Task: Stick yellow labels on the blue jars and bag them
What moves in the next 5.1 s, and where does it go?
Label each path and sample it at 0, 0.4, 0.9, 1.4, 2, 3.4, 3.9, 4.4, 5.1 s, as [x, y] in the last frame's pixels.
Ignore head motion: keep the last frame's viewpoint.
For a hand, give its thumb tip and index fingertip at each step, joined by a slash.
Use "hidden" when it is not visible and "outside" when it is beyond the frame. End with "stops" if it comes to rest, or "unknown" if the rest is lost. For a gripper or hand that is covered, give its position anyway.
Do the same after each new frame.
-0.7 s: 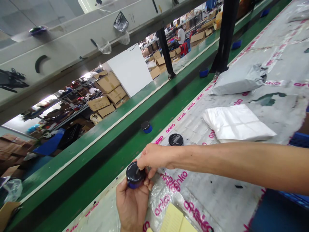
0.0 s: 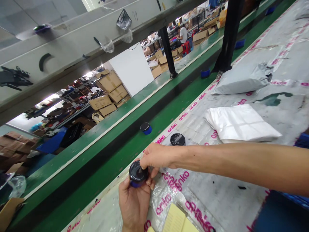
blue jar with black lid: [138, 174] [139, 174] [139, 174] [137, 175] [139, 174] [138, 175] [133, 178] [139, 170] [140, 176]
left hand: [131, 174]/[138, 165] [131, 175]/[138, 166] [132, 174]/[139, 165] [131, 174]/[140, 165] [133, 174]/[139, 165] [131, 175]/[139, 169] [125, 172]/[142, 170] [132, 170]/[147, 168] [130, 172]/[152, 180]
right hand: [143, 168]/[144, 169] [144, 169]/[145, 170] [144, 168]/[144, 171] [143, 167]/[142, 171] [143, 169]/[145, 171] [136, 170]/[141, 169] [137, 163]/[133, 160] [143, 179]/[136, 160] [145, 184]/[136, 177]

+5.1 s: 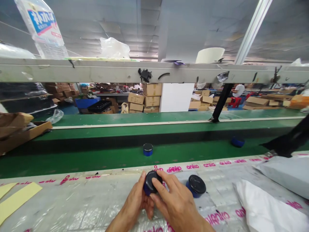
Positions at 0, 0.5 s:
blue jar with black lid: [152, 183] [175, 176]
left hand: [145, 172]/[156, 195] [157, 179]/[157, 187]
right hand: [154, 193]/[151, 181] [174, 183]/[172, 172]

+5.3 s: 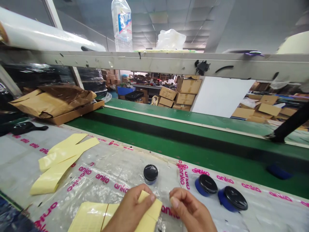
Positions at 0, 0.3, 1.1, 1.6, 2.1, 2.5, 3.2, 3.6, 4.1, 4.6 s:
blue jar with black lid: [151, 175] [151, 175] [155, 167] stops
yellow label sheet: [149, 213] [132, 209] [145, 198] stops
left hand: [155, 192]/[151, 201] [135, 185]/[138, 170] [158, 174]/[155, 155] [158, 174]/[156, 158] stops
right hand: [173, 193]/[172, 200] [164, 169]/[163, 174] [165, 163]/[160, 162] [162, 165]/[159, 171] [162, 166]/[161, 174] [163, 164]/[158, 163] [162, 166]/[157, 164] [161, 166]/[157, 169] [162, 166]/[159, 173] [162, 167]/[157, 172]

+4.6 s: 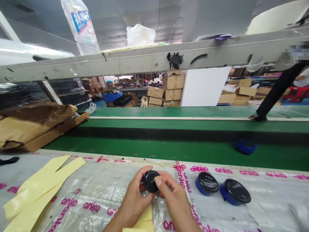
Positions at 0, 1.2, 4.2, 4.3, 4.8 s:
blue jar with black lid: [152, 182] [153, 184] [115, 164] stops
blue jar with black lid: [246, 147] [246, 147] hidden [199, 138] [130, 176]
left hand: [156, 188]/[152, 169] [158, 195]/[155, 173] [102, 163]/[102, 156] [108, 166]/[110, 161] [135, 185]/[134, 162]

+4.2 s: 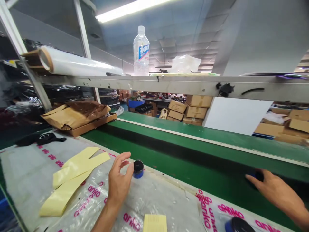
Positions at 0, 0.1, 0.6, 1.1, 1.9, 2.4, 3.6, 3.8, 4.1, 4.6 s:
blue jar with black lid: hidden [236, 169] [157, 184] [154, 186] [155, 184] [155, 184] [156, 187] [155, 188] [158, 179] [179, 187]
yellow label sheet: [155, 224] [155, 224] [155, 224] outside [161, 226] [161, 223] [187, 229] stops
left hand: [131, 162]/[131, 156] [138, 167]/[138, 162] [156, 195]/[159, 171] [157, 196]/[155, 173] [165, 200]/[166, 208] [163, 197]/[163, 206] [155, 190]/[159, 176] [157, 193]/[160, 177] [152, 172]/[154, 163] [187, 205]/[179, 176]

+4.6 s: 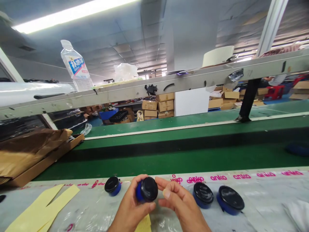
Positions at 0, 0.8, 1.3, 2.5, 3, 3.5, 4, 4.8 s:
blue jar with black lid: [147, 190] [155, 187] [155, 188] [156, 190] [156, 191] [155, 192] [153, 191] [153, 192]
left hand: [154, 203]/[148, 178] [164, 194]/[154, 173] [162, 196]/[154, 176] [164, 197]/[154, 176] [164, 198]/[155, 177] stops
right hand: [164, 190]/[164, 198] [162, 188]/[163, 197] [161, 189]/[160, 195] [161, 191]/[160, 198] [161, 192]/[160, 199] [163, 191]/[162, 199] [160, 193]/[159, 200] [159, 194]/[158, 200]

